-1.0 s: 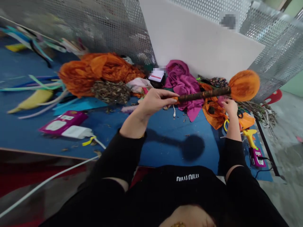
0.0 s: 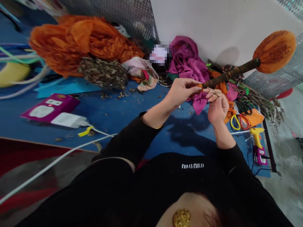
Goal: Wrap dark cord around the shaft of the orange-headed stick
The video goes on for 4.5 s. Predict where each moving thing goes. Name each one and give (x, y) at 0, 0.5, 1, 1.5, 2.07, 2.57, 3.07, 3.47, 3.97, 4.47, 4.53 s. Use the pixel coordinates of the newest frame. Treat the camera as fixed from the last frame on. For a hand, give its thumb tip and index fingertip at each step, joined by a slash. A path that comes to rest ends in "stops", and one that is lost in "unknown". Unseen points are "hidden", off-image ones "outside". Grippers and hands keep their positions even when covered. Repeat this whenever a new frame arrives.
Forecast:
orange-headed stick with purple handle: (202, 86) (203, 92) (204, 93) (204, 96) (203, 98) (202, 100) (200, 98) (188, 89) (196, 88) (197, 85) (198, 86)
thin dark cord: (214, 95) (214, 96) (214, 95) (216, 99) (216, 98) (214, 90) (222, 89) (258, 95) (239, 94) (211, 93) (210, 95)
left hand: (204, 89)/(203, 87) (202, 96)/(205, 93) (203, 97)/(204, 94) (203, 99)/(204, 96) (203, 101)/(204, 98) (202, 102)/(207, 94) (202, 98)/(205, 95) (190, 91)/(193, 87) (195, 92)/(198, 86) (197, 89)/(201, 85) (198, 90)/(202, 86)
right hand: (220, 97)/(209, 103) (221, 92)/(214, 101) (216, 99)/(208, 105) (222, 98)/(215, 105) (223, 92)/(216, 100) (215, 92)/(212, 101) (226, 88)/(222, 95) (272, 93)/(268, 99) (230, 90)/(227, 90) (210, 97)/(203, 102) (213, 98)/(205, 102)

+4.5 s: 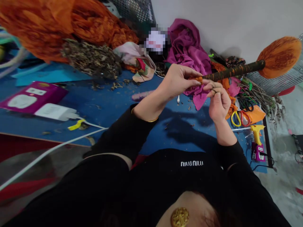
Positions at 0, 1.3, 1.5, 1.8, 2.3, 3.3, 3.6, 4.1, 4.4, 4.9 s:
orange-headed stick with purple handle: (200, 79) (204, 91) (204, 91) (203, 94) (201, 90) (199, 83) (200, 79) (204, 87) (205, 89) (204, 93)
thin dark cord: (213, 90) (218, 89) (218, 86) (216, 83) (228, 82) (213, 86) (209, 87) (212, 90) (213, 91) (218, 89)
left hand: (199, 84)/(204, 79) (203, 94)/(206, 90) (203, 94)/(205, 91) (204, 96)/(206, 92) (202, 92)/(206, 89) (201, 87)/(202, 82) (200, 83)/(203, 79) (203, 90)/(207, 86) (203, 91)/(207, 88) (202, 94)/(206, 92)
right hand: (217, 93)/(207, 97) (223, 87)/(215, 93) (222, 86)/(214, 91) (219, 83)/(212, 90) (230, 83)/(225, 92) (215, 89)/(215, 88) (206, 88)/(203, 95) (219, 85)/(213, 95) (218, 89)/(211, 97) (224, 85)/(215, 89)

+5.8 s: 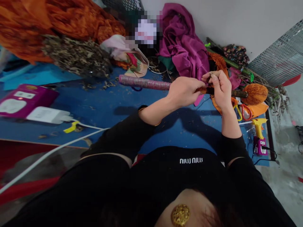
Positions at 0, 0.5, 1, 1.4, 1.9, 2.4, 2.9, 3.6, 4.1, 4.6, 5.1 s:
orange-headed stick with purple handle: (199, 90) (182, 76) (193, 79) (196, 74) (202, 78) (200, 77) (202, 85) (200, 88) (177, 72) (188, 71) (198, 71)
thin dark cord: (210, 76) (250, 79) (228, 79) (205, 79) (209, 82) (212, 80) (212, 78) (215, 73) (257, 80) (240, 78) (212, 74)
left hand: (199, 91)/(206, 88) (184, 79)/(189, 76) (193, 82)/(194, 79) (195, 79)/(198, 75) (199, 82)/(203, 68) (197, 81)/(199, 78) (200, 86)/(203, 84) (200, 90)/(205, 86) (181, 75)/(184, 72) unknown
right hand: (213, 73)/(209, 82) (257, 80)/(258, 82) (233, 79)/(235, 81) (200, 81)/(200, 90) (214, 79)/(208, 90) (216, 80)/(207, 87) (216, 77)/(207, 81) (217, 70)/(211, 78) (265, 75)/(262, 82) (216, 79)/(217, 77) (217, 79)/(209, 86)

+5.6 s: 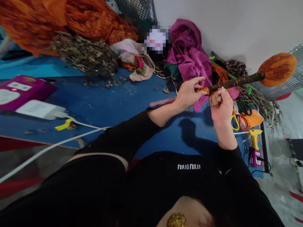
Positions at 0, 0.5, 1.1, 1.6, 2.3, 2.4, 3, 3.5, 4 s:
orange-headed stick with purple handle: (206, 91) (208, 90) (208, 92) (208, 91) (209, 91) (210, 90) (212, 89) (211, 85) (208, 87)
thin dark cord: (217, 92) (211, 103) (210, 106) (211, 105) (211, 106) (211, 106) (213, 104) (214, 102) (220, 91)
left hand: (204, 93)/(206, 78) (204, 95)/(208, 80) (211, 95)/(206, 86) (212, 96)/(209, 80) (211, 94)/(205, 95) (211, 93)/(207, 86) (213, 93)/(211, 85) (210, 89)/(213, 82) (206, 89)/(209, 86)
right hand: (222, 86)/(219, 94) (227, 83)/(218, 90) (223, 84)/(218, 90) (227, 84)/(221, 88) (228, 84)/(221, 87) (229, 84)/(222, 87) (234, 85)/(226, 84) (234, 85)/(224, 93) (227, 87)/(220, 90)

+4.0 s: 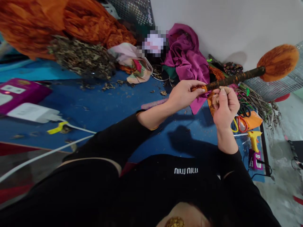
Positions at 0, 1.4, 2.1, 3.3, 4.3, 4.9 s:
orange-headed stick with purple handle: (205, 88) (205, 98) (204, 100) (192, 84) (204, 88) (204, 94)
thin dark cord: (216, 92) (217, 86) (215, 87) hidden (209, 95) (201, 103)
left hand: (204, 91)/(207, 88) (202, 99)/(203, 97) (204, 101)/(204, 100) (192, 85)/(196, 81) (205, 91)/(205, 88) (205, 95)/(205, 94)
right hand: (224, 88)/(216, 91) (221, 85)/(214, 89) (217, 85)/(210, 89) unknown

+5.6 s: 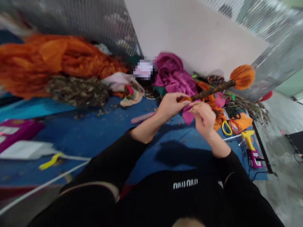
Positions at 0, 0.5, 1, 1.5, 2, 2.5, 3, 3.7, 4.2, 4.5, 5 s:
orange-headed stick with purple handle: (189, 100) (193, 102) (194, 108) (194, 109) (194, 107) (194, 112) (192, 112) (191, 112) (172, 96) (181, 103) (189, 99)
thin dark cord: (194, 108) (203, 105) (203, 96) (203, 97) (207, 100) (202, 99) (204, 97) (205, 100) (244, 100) (227, 102) (194, 105)
left hand: (190, 103)/(191, 100) (191, 105)/(193, 102) (194, 109)/(194, 106) (192, 110)/(193, 107) (194, 110)/(194, 110) (193, 113)/(193, 111) (193, 113)/(194, 109) (192, 111)/(196, 110) (174, 96)/(178, 93) (179, 104)/(184, 103) (189, 101)/(192, 97)
right hand: (194, 112)/(190, 117) (206, 106)/(199, 110) (205, 98)/(197, 99) (206, 98)/(197, 99) (211, 102)/(201, 102) (203, 98)/(196, 101) (205, 95)/(198, 100) (205, 96)/(204, 102) (250, 96)/(247, 100) unknown

